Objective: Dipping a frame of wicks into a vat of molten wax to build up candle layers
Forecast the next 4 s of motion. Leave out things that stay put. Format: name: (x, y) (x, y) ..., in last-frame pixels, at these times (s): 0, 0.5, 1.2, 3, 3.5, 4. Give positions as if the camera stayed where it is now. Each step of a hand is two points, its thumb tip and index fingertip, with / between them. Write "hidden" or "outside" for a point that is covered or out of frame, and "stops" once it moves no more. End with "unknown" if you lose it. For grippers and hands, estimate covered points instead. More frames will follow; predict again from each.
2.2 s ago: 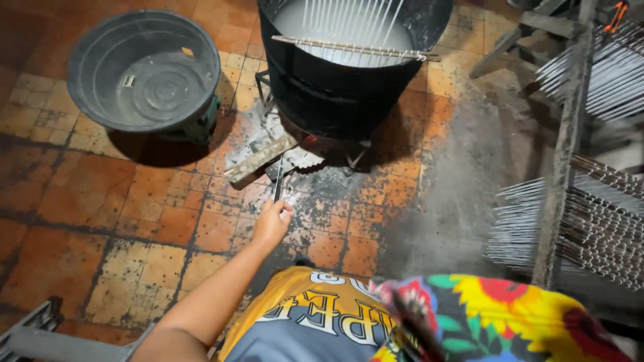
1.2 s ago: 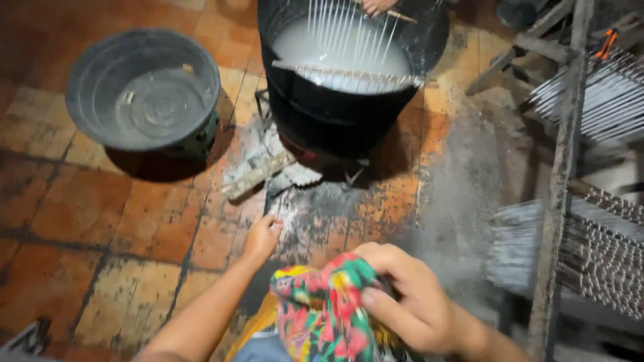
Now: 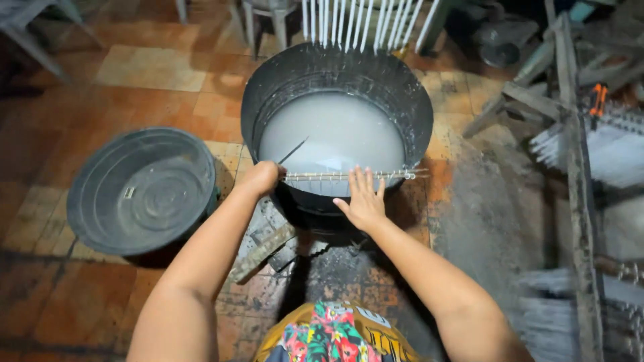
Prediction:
long thin knife: (290, 155) (294, 148) (273, 122) hidden hidden hidden
wooden stick with hanging wicks: (347, 175) (346, 174) (340, 129) hidden hidden hidden
left hand: (280, 175)/(280, 175) (283, 172)/(287, 171) (264, 138)/(271, 144) unknown
right hand: (334, 199)/(350, 172) (332, 199)/(351, 170) (331, 201)/(351, 171) (338, 199)/(354, 172) (338, 200)/(354, 172) (415, 95)/(437, 60)

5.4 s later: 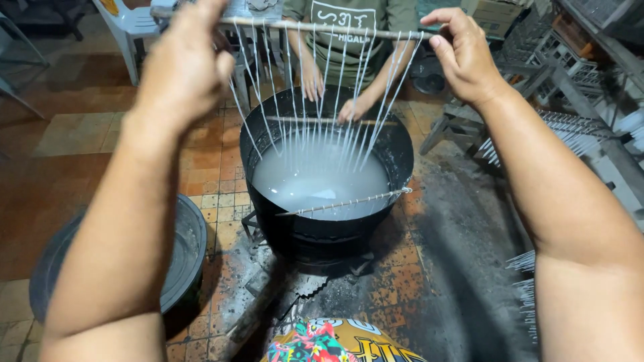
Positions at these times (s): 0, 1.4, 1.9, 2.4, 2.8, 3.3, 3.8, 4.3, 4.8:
long thin knife: hidden (558, 125) (600, 225) (514, 256) (344, 257) (298, 250) (278, 247) (317, 190) (310, 253)
wooden stick with hanging wicks: (324, 28) hidden hidden hidden hidden hidden hidden (301, 105) (314, 98)
left hand: (222, 55)/(224, 2) (472, 162)/(545, 105) (530, 252)/(589, 205) (419, 314)/(494, 247) (294, 314)/(329, 257) (269, 283)/(292, 248) (247, 292)/(269, 249) (262, 242)/(301, 190) (283, 290)/(303, 252)

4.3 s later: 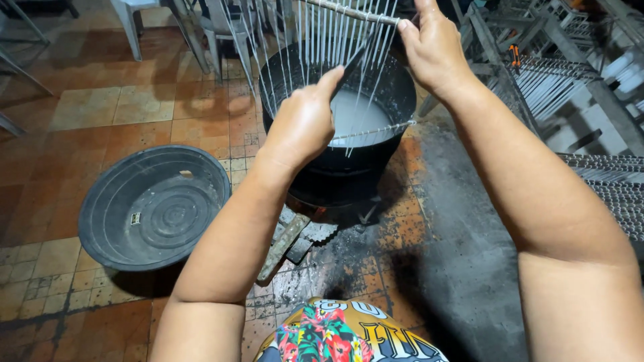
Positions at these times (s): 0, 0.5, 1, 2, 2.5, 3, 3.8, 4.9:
long thin knife: (352, 63) (335, 156) (304, 158) (350, 130) (344, 136) (327, 185) (311, 132) (312, 199)
wooden stick with hanging wicks: (332, 7) (342, 1) (304, 16) (311, 94) (309, 79) (311, 41) (314, 79) (341, 42)
left hand: (309, 111)/(338, 68) (315, 186)/(329, 157) (285, 189)/(298, 160) (319, 173)/(334, 140) (317, 175)/(333, 145) (307, 209)/(320, 189) (288, 177)/(299, 140) (290, 220)/(307, 201)
right hand: (403, 22)/outside (407, 10)/(417, 14) (412, 53)/(416, 8) (405, 127)/(411, 90) (408, 113)/(414, 76) (418, 74)/(422, 32) (419, 114)/(417, 89) (445, 78)/(443, 49)

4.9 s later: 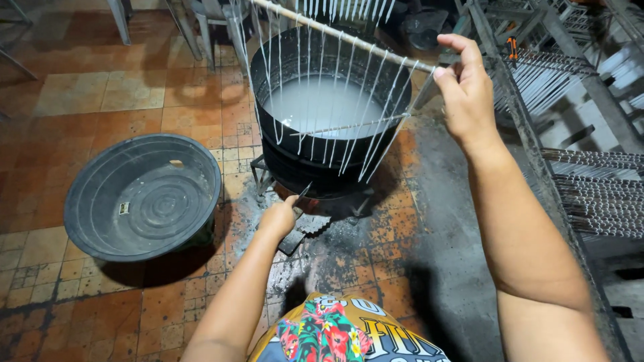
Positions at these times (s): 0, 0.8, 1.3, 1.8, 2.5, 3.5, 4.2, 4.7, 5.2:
long thin knife: (303, 193) (354, 165) (304, 185) (294, 145) (274, 132) (306, 135) (304, 145) (301, 186) (312, 146)
wooden stick with hanging wicks: (332, 32) (333, 30) (324, 39) (316, 44) (328, 89) (349, 124) (353, 116) (351, 88) (352, 82)
left hand: (281, 215)/(298, 195) (326, 200)/(344, 171) (282, 219)/(297, 195) (279, 178)/(286, 152) (258, 180)/(267, 144) (283, 181)/(295, 145) (282, 189)/(293, 158) (280, 214)/(294, 191) (285, 195)/(299, 158)
right hand: (440, 73)/(438, 42) (430, 74)/(429, 42) (428, 76)/(427, 45) (434, 81)/(433, 49) (435, 122)/(439, 94) (453, 159)/(458, 131) (461, 151)/(466, 121) (477, 128)/(481, 97) (480, 119)/(486, 86)

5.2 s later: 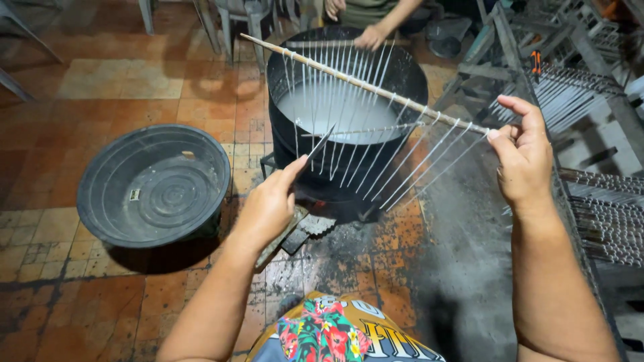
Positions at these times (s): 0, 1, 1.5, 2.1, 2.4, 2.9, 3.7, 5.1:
long thin knife: (319, 147) (295, 123) (314, 150) (281, 169) (289, 108) (299, 147) (229, 75) (366, 84)
wooden stick with hanging wicks: (364, 85) (372, 90) (377, 84) (380, 90) (379, 98) (384, 94) (381, 132) (407, 161)
left hand: (288, 194)/(305, 158) (273, 173)/(283, 138) (290, 181)/(304, 157) (260, 203)/(275, 180) (272, 154)/(278, 120) (278, 180)/(291, 155) (257, 124)/(259, 105) (346, 128)/(337, 126)
right hand: (494, 133)/(502, 99) (494, 139)/(504, 107) (504, 139)/(515, 105) (505, 144)/(515, 110) (496, 147)/(507, 116) (509, 148)/(520, 113) (489, 176)/(499, 147) (503, 197)/(514, 168)

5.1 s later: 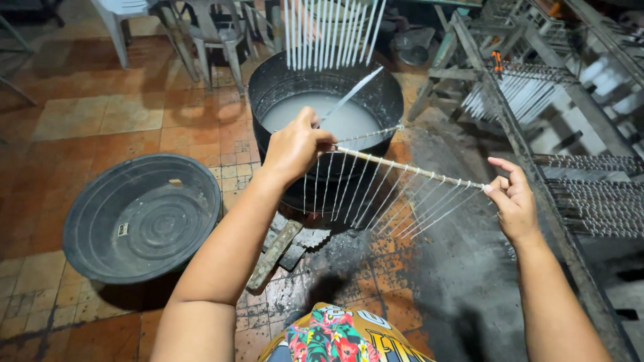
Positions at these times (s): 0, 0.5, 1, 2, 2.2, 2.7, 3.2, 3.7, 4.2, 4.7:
long thin knife: (347, 98) (380, 95) (443, 127) (593, 119) outside outside outside outside (637, 203) (565, 218)
wooden stick with hanging wicks: (394, 165) (403, 166) (443, 186) outside outside outside outside outside outside (632, 268)
left hand: (333, 140)/(324, 139) (357, 147)/(358, 140) (406, 165)/(408, 161) (570, 152)/(564, 149) (612, 137)/(595, 136) outside outside outside (627, 238)/(624, 236) (566, 248)/(564, 244)
right hand: (487, 188)/(492, 160) (502, 202)/(509, 175) (545, 249)/(560, 222) outside outside outside outside outside outside outside

